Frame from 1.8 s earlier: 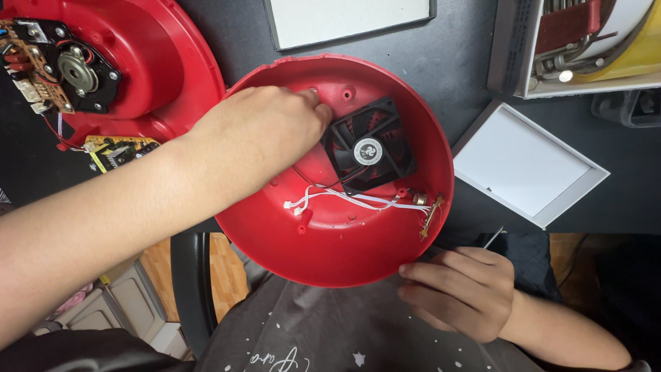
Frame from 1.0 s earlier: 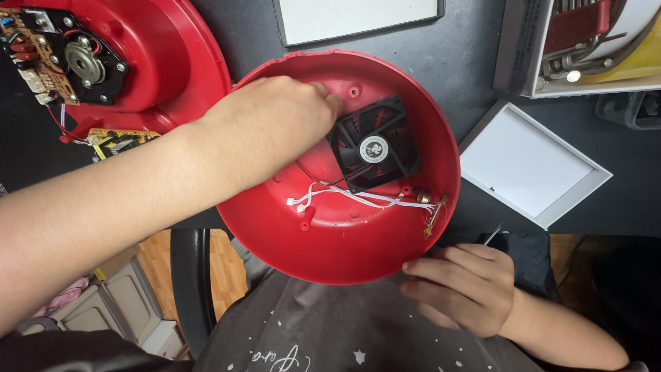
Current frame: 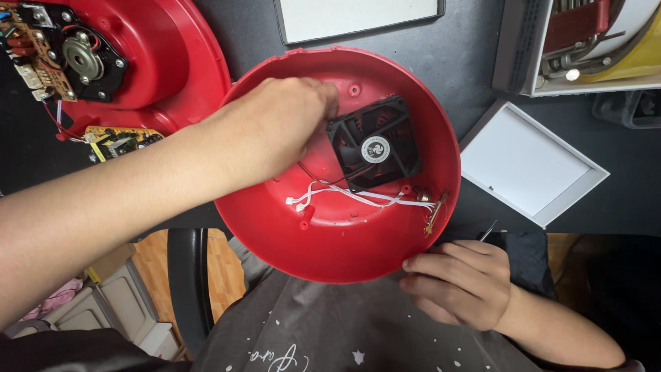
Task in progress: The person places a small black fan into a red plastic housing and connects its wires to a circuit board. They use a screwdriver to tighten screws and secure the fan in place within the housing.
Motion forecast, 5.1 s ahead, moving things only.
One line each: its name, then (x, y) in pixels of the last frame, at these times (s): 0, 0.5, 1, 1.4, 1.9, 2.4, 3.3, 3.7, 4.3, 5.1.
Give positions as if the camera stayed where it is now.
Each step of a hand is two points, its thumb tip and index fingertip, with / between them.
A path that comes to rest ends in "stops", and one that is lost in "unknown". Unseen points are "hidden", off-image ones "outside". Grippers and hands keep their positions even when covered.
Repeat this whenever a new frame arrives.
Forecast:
red plastic bowl-shaped housing: (338, 165) (337, 166) (339, 164) (336, 164) (338, 164) (338, 163) (350, 152) (354, 152) (382, 156) (390, 153)
left hand: (304, 124)/(322, 126) (293, 125)/(309, 131) (311, 127)/(319, 136) (310, 117)/(322, 138) (300, 131)/(325, 107) (306, 106)/(319, 107) (342, 119)/(330, 125) (343, 114)/(327, 132) (317, 125)/(321, 138) (362, 110)/(347, 130)
right hand: (412, 285)/(405, 279) (414, 288)/(405, 280) (414, 287)/(405, 279) (412, 286)/(406, 278) (413, 285)/(405, 280) (414, 285)/(404, 278) (407, 269)/(394, 256) (410, 267)/(396, 257) (414, 262)/(408, 249) (408, 260)/(406, 242)

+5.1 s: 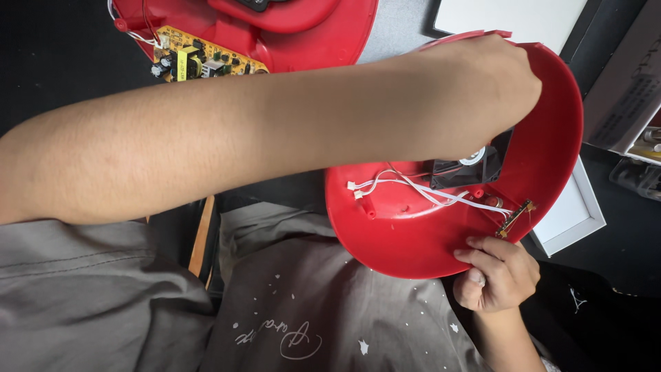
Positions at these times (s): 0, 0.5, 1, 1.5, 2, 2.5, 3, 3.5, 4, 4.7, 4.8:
red plastic bowl-shaped housing: (454, 165) (441, 166) (437, 170) (436, 170) (435, 171) stops
small black fan: (472, 160) (463, 162) (459, 160) (451, 160) (445, 165) (446, 165) (448, 164) (447, 166) (446, 168) stops
red-handled screwdriver: hidden (609, 307) (532, 183) (503, 167) (488, 168) (496, 163) (503, 169) (504, 175) (492, 185) (488, 187) (487, 188)
left hand: (469, 120)/(458, 135) (443, 104)/(464, 124) (485, 71)/(496, 91) (493, 82)/(498, 91) (488, 79)/(500, 96) (501, 81)/(505, 95) (496, 77)/(505, 93) (529, 86)/(505, 100) (433, 125)/(410, 130) (426, 141)/(433, 126) (424, 139)/(431, 124)
right hand: (479, 270)/(462, 252) (596, 342)/(572, 305) (545, 190)/(577, 232) (500, 177)/(533, 208) (472, 174)/(504, 198) (497, 167)/(534, 192) (510, 174)/(543, 212) (504, 174)/(537, 207) (483, 184)/(510, 232) (471, 188)/(498, 233) (473, 188)/(499, 238)

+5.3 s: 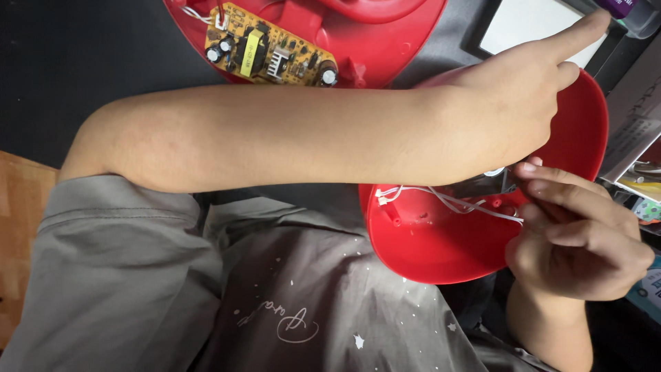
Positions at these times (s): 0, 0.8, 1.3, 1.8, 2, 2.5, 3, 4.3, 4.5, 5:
red-handled screwdriver: (540, 202) (536, 204) (540, 202) (551, 196) (550, 194) (554, 193) (552, 193) (551, 192) (551, 191) (547, 174)
left hand: (456, 157)/(471, 115) (463, 163)/(485, 121) (472, 155)/(486, 113) (472, 153)/(484, 118) (475, 147)/(480, 119) (476, 150)/(479, 121) (475, 152)/(478, 118) (465, 168)/(485, 116) (467, 165)/(487, 117) (454, 150)/(505, 126)
right hand: (531, 192)/(551, 248) (527, 197)/(551, 249) (537, 185)/(552, 251) (553, 184)/(553, 217) (554, 192)/(561, 214) (560, 190)/(560, 189) (560, 191)/(568, 192) (554, 187)/(563, 200) (552, 187)/(562, 214) (550, 154)/(542, 201)

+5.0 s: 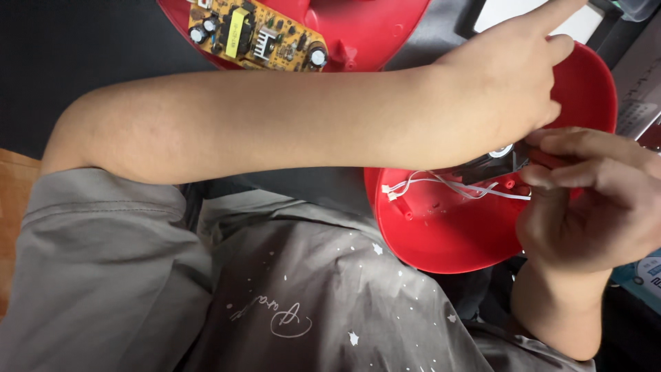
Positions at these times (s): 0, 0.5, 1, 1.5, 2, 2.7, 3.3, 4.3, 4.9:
left hand: (450, 137)/(501, 113) (462, 135)/(477, 130) (471, 131)/(479, 128) (486, 125)/(482, 126) (492, 126)/(482, 122) (477, 120)/(468, 116) (481, 121)/(471, 117) (469, 123)/(467, 119) (481, 121)/(469, 118)
right hand: (547, 138)/(539, 186) (567, 167)/(569, 152) (574, 170)/(574, 158) (581, 179)/(592, 145) (570, 160)/(562, 158) (539, 181)/(566, 165) (541, 187)/(567, 176) (525, 177)/(554, 175) (555, 190)/(565, 188)

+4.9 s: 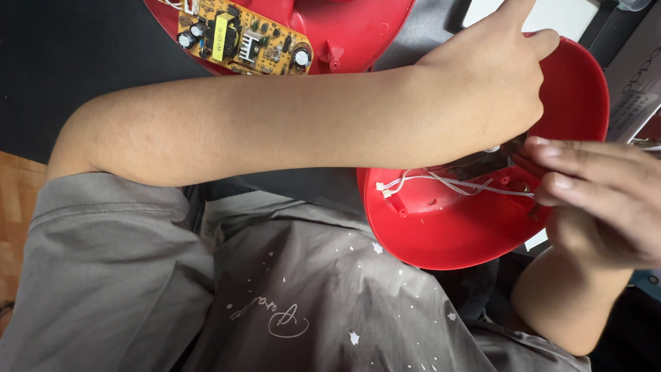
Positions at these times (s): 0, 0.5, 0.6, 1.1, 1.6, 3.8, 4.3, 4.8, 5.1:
red plastic bowl-shaped housing: (482, 159) (481, 158) (481, 158) (478, 158) (477, 157) (456, 153) (450, 132) (466, 61) (466, 61)
small black fan: (486, 158) (485, 157) (486, 157) (485, 155) (485, 153) (485, 140) (486, 121) (483, 58) (483, 58)
red-handled screwdriver: (529, 163) (535, 151) (535, 153) (531, 156) (553, 157) (601, 301) (607, 293) (526, 111) (482, 129)
left hand: (471, 117)/(460, 115) (459, 121)/(459, 115) (458, 120)/(458, 112) (467, 121)/(458, 120) (455, 116)/(452, 113) (451, 104)/(456, 112) (498, 102)/(512, 85) unknown
right hand: (546, 184)/(555, 181) (526, 166)/(568, 154) (526, 164)/(570, 155) (535, 171)/(553, 165) (531, 160)/(587, 144) (646, 368)/(625, 313) (628, 348)/(643, 310) (520, 127)/(514, 130) (478, 155)/(476, 151)

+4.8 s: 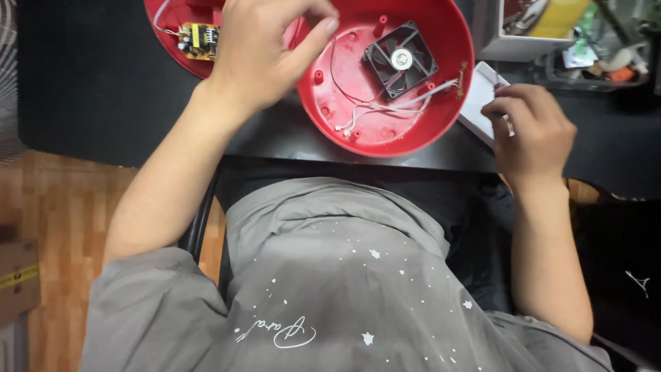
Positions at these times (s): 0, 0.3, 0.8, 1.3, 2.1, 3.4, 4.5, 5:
red-handled screwdriver: (500, 91) (475, 112) (490, 148) (479, 147) (462, 155) (456, 162) (473, 137) (470, 133)
red cover with motor and circuit boards: (201, 21) (201, 21) (273, 23) (277, 11) (293, 29) (282, 50) (229, 55) (225, 68)
right hand: (500, 109)/(489, 114) (477, 140)/(472, 137) (500, 154)/(482, 143) (498, 148)/(483, 143) (476, 158)/(466, 157) (469, 162)/(460, 161) (486, 137)/(474, 137) (483, 133)/(470, 133)

